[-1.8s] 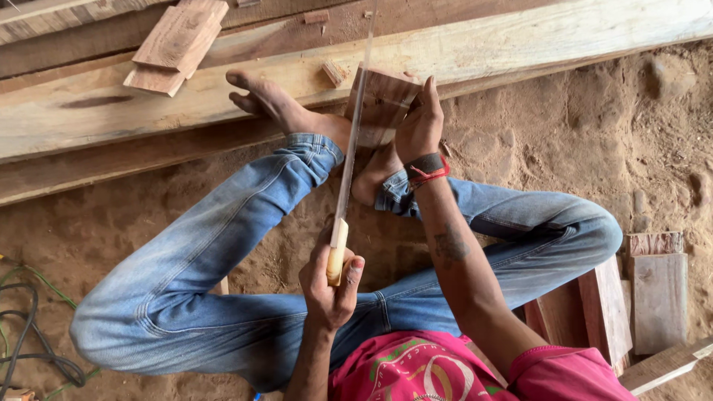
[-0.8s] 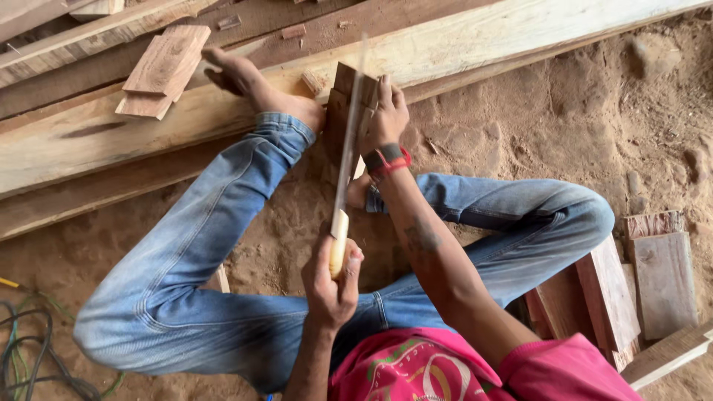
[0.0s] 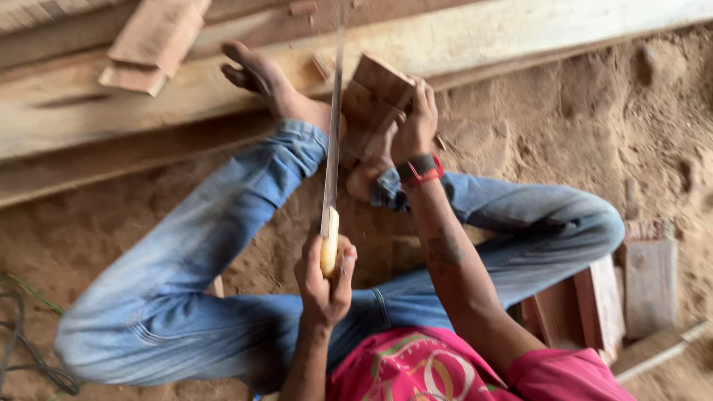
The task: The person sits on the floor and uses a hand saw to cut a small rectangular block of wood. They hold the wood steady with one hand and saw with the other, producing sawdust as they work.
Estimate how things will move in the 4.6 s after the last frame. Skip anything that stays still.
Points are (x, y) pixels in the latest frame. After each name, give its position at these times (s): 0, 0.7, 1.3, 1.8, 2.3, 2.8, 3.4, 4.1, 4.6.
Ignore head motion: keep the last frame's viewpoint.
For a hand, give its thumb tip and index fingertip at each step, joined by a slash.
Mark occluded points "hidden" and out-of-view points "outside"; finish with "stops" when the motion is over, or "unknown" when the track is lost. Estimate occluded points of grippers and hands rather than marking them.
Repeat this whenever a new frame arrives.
hand saw with pale yellow handle: (334, 145) (363, 163) (366, 139) (374, 104) (350, 128) (346, 126) (349, 132) (354, 103) (355, 104)
small rectangular wood block: (373, 102) (362, 104) (356, 105) (353, 102) (345, 107) (344, 107) (346, 99) (338, 97) (337, 97)
left hand: (350, 250)/(334, 229) (358, 257)/(346, 219) (352, 246)/(335, 194) (363, 191)/(340, 141) (345, 229)/(320, 185) (344, 233)/(316, 191) (349, 235)/(326, 197) (365, 197)/(335, 163) (359, 202)/(332, 171)
right hand: (425, 85)/(413, 82) (409, 79)/(407, 80) (401, 86)/(399, 92) (401, 93)/(399, 96) (391, 93)/(391, 97) (386, 91)/(388, 94) (395, 75)/(392, 77) (388, 74)/(388, 80) (386, 75)/(388, 80)

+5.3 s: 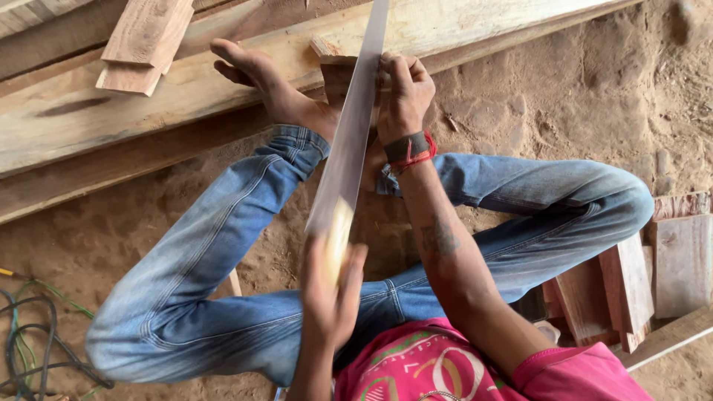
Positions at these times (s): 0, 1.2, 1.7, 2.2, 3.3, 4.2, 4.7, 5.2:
hand saw with pale yellow handle: (350, 145) (354, 195) (346, 190) (368, 90) (357, 129) (364, 95) (379, 50) (335, 207)
left hand: (359, 249)/(333, 224) (361, 308)/(338, 281) (352, 71)/(218, 45) (386, 113)/(295, 70) (378, 104)/(285, 51) (376, 95)/(301, 60) (396, 137)/(361, 91) (329, 316)/(309, 305)
right hand: (394, 56)/(392, 62) (428, 35)/(409, 57) (426, 41)/(411, 31) (426, 38)/(405, 47) (423, 33)/(407, 55) (425, 41)/(405, 61) (427, 38)/(403, 56) (428, 34)/(413, 40)

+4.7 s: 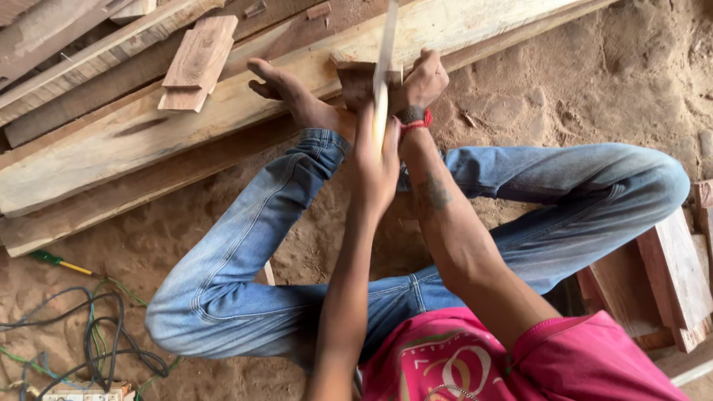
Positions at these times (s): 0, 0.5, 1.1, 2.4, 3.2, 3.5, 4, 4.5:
hand saw with pale yellow handle: (387, 50) (358, 201) (385, 133) (404, 83) (404, 69) (383, 99) (400, 85) (398, 186)
small rectangular wood block: (362, 85) (367, 84) (369, 99) (377, 90) (371, 95) (368, 112) (375, 97) (381, 89)
left hand: (407, 127)/(373, 89) (355, 303)/(336, 293) (393, 219)/(378, 203) (411, 151)/(396, 123) (414, 130)/(399, 107) (385, 183)/(369, 162) (409, 161)/(390, 134) (405, 305)/(401, 304)
right hand: (439, 40)/(418, 59) (440, 37)/(427, 45) (439, 42)/(425, 57) (446, 34)/(432, 35) (437, 42)/(429, 49) (434, 61)/(415, 79) (439, 9)/(423, 48) outside/(438, 33)

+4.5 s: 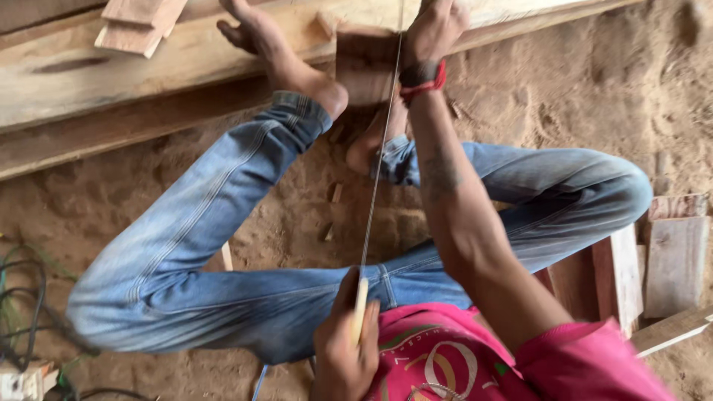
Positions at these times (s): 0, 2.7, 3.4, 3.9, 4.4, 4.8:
hand saw with pale yellow handle: (378, 173) (401, 69) (392, 108) (403, 67) (380, 201) (376, 233)
small rectangular wood block: (368, 65) (374, 58) (376, 59) (374, 62) (372, 55) (376, 50)
left hand: (374, 297)/(369, 295) (403, 150)/(395, 121) (400, 202)/(387, 182) (403, 146)/(393, 115) (373, 336)/(358, 314) (359, 364)/(335, 335)
right hand: outside/(436, 12) outside outside outside outside outside

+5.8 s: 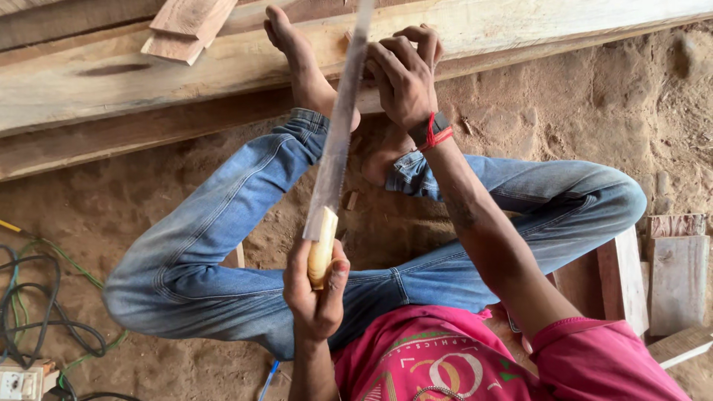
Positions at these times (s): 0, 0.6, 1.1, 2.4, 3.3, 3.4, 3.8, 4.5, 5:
hand saw with pale yellow handle: (339, 134) (336, 128) (348, 117) (321, 124) (349, 125) (343, 115) (343, 117) (348, 114) (344, 127)
small rectangular wood block: (377, 80) (373, 84) (370, 84) (355, 94) (360, 88) (357, 88) stops
left hand: (342, 262)/(317, 230) (348, 249)/(324, 214) (359, 230)/(336, 202) (342, 235)/(315, 206) (364, 219)/(338, 187) (361, 217)/(333, 186) (360, 214)/(333, 186) (367, 199)/(338, 169) (364, 210)/(339, 185)
right hand: (375, 63)/(372, 47) (381, 70)/(377, 50) (377, 74)/(379, 51) (364, 81)/(360, 67) (367, 76)/(361, 65) (366, 74)/(361, 65) (365, 74)/(363, 59) (364, 83)/(358, 70) (363, 88)/(356, 73)

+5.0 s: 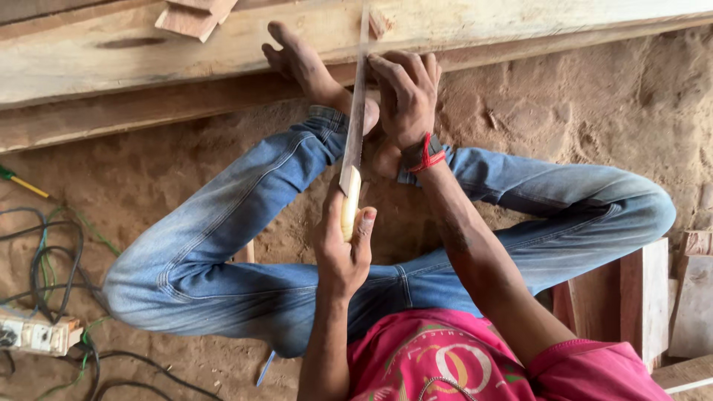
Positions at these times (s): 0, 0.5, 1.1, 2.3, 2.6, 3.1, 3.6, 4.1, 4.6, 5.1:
hand saw with pale yellow handle: (356, 117) (352, 112) (356, 112) (347, 163) (350, 128) (337, 120) (341, 121) (364, 71) (357, 132) (347, 191)
left hand: (372, 207)/(347, 178) (364, 211)/(338, 186) (372, 202)/(350, 179) (353, 281)/(338, 276) (362, 232)/(340, 213) (350, 222)/(321, 195) (362, 226)/(338, 207) (380, 145)/(357, 115) (370, 217)/(356, 195) (356, 311)/(339, 295)
right hand: (381, 74)/(374, 58) (380, 75)/(375, 57) (378, 70)/(375, 57) (382, 68)/(377, 47) (386, 62)/(378, 47) (384, 62)/(376, 51) (387, 62)/(377, 47) (384, 59)/(376, 44) stops

